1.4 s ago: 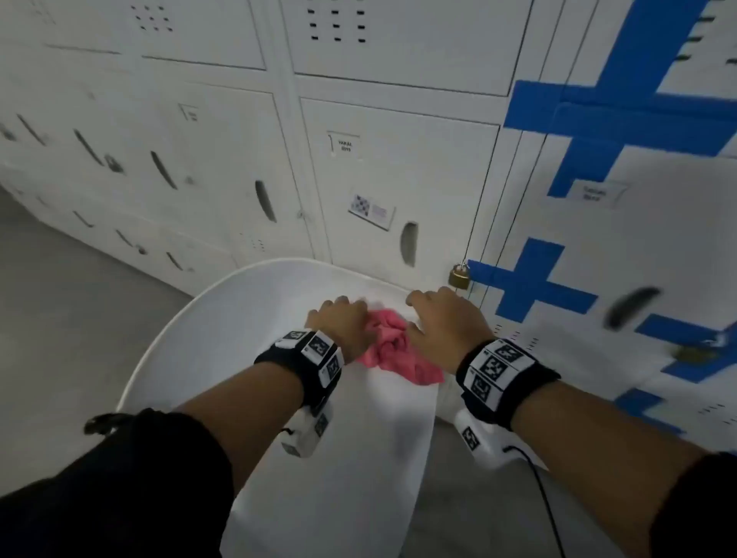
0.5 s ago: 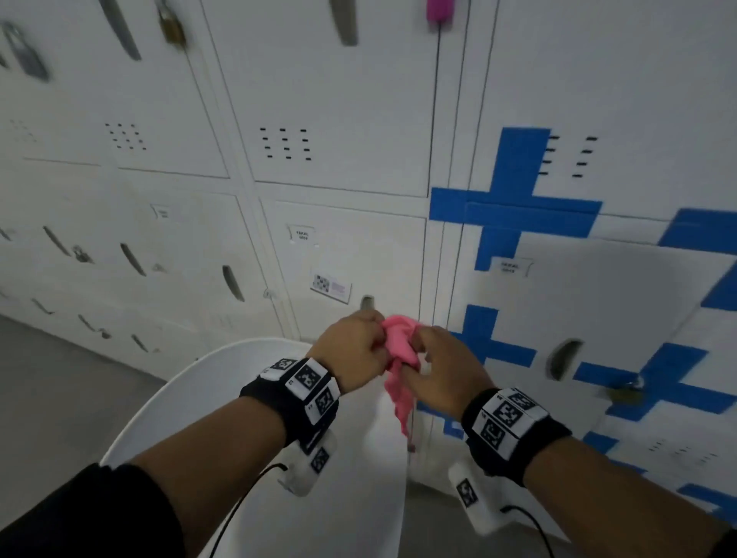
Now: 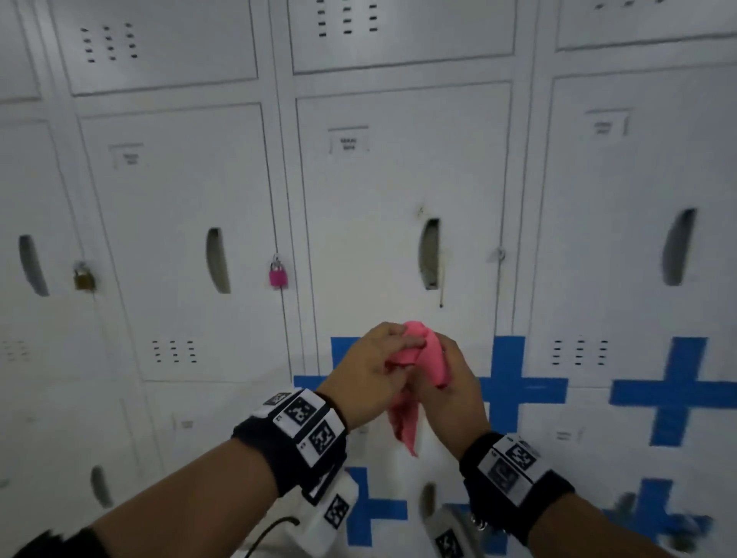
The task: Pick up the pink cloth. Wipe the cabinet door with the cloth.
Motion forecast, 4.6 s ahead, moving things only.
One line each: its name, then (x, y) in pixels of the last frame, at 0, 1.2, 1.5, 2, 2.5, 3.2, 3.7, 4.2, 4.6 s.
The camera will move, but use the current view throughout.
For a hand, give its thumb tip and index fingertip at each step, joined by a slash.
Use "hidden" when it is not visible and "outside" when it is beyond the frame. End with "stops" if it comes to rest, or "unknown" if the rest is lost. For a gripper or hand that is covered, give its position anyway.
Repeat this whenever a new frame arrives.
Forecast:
pink cloth: (418, 366) (451, 209) (450, 236) (454, 209) (450, 275) (440, 273) (429, 310) (421, 288) (447, 302)
left hand: (405, 372)/(426, 342) (392, 319)/(346, 232) stops
right hand: (413, 365)/(415, 338) (461, 211)/(464, 192) (448, 249)/(457, 224) (461, 209)/(463, 194) (453, 275)/(441, 275) (438, 272)/(430, 268) (430, 337)/(422, 309) (435, 316)/(422, 288) (462, 329)/(447, 297)

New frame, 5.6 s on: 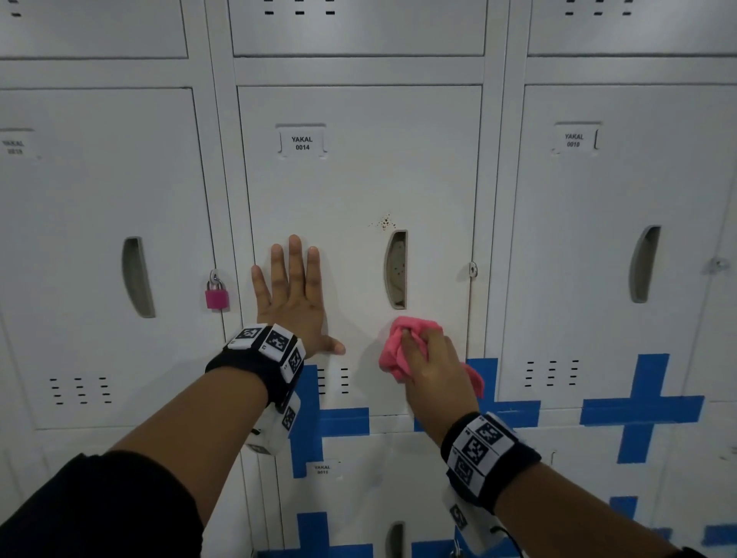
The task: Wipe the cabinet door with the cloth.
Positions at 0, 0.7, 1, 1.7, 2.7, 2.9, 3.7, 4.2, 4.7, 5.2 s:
pink cloth: (405, 346) (393, 215) (371, 281) (371, 283) (398, 285) (398, 311) (383, 271) (393, 319) (452, 279) (395, 319)
right hand: (409, 374)/(401, 336) (399, 224)/(398, 197) (381, 316)/(367, 287) (379, 314)/(359, 291) (406, 313)/(398, 275) (397, 326)/(392, 294) (373, 285)/(393, 266) (396, 323)/(403, 308) (405, 278)/(404, 274) (394, 302)/(406, 313)

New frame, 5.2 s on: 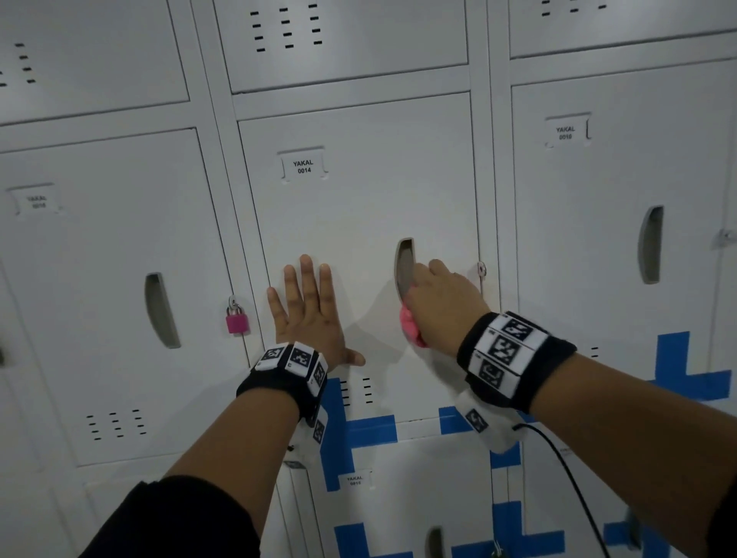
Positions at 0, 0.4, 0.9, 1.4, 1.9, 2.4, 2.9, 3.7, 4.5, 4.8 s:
pink cloth: (410, 326) (394, 272) (400, 331) (398, 290) (394, 280) (409, 330) (406, 230) (415, 329) (399, 325) (384, 263)
right hand: (408, 309)/(420, 318) (393, 286)/(395, 277) (410, 322)/(412, 317) (408, 286)/(419, 281) (408, 282)/(418, 273) (419, 319)/(421, 313) (430, 225)/(421, 192) (425, 348)/(418, 317) (408, 354)/(408, 311) (401, 280)/(397, 257)

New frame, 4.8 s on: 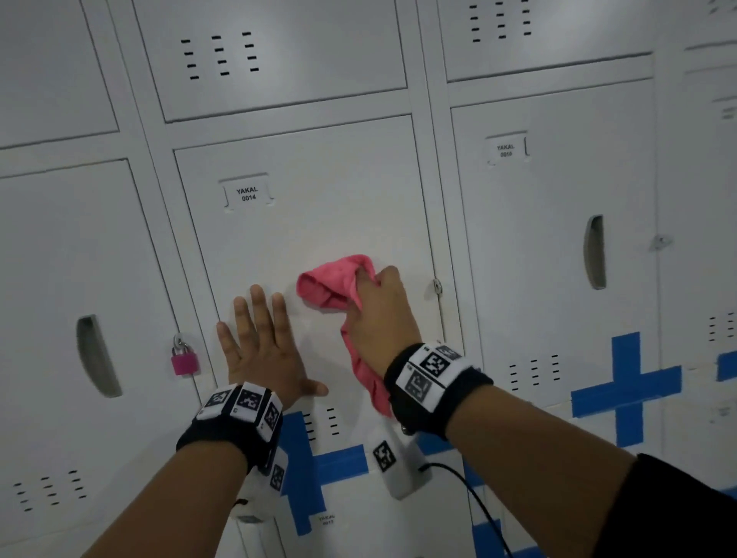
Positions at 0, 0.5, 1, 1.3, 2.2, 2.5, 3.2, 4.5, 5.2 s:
pink cloth: (339, 288) (351, 342) (350, 317) (356, 325) (358, 308) (367, 347) (387, 350) (339, 334) (367, 256)
right hand: (357, 304)/(352, 280) (368, 345)/(371, 346) (354, 310)/(370, 292) (362, 298)/(365, 287) (374, 307)/(375, 297) (374, 341)/(380, 315) (400, 354)/(392, 321) (353, 357)/(329, 317) (393, 282)/(385, 241)

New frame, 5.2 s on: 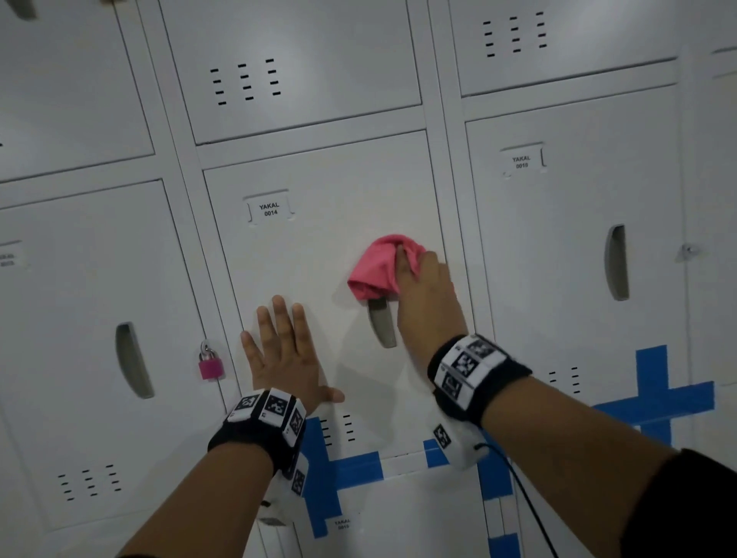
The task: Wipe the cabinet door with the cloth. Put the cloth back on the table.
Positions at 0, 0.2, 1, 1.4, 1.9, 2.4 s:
pink cloth: (383, 267) (398, 304) (365, 388) (307, 391) outside outside
left hand: (356, 389)/(282, 304) (356, 387)/(283, 305) (318, 451)/(300, 395) (241, 486)/(230, 446) outside outside
right hand: (409, 293)/(401, 252) (422, 330)/(420, 287) (386, 401)/(372, 365) (336, 398)/(330, 366) outside outside

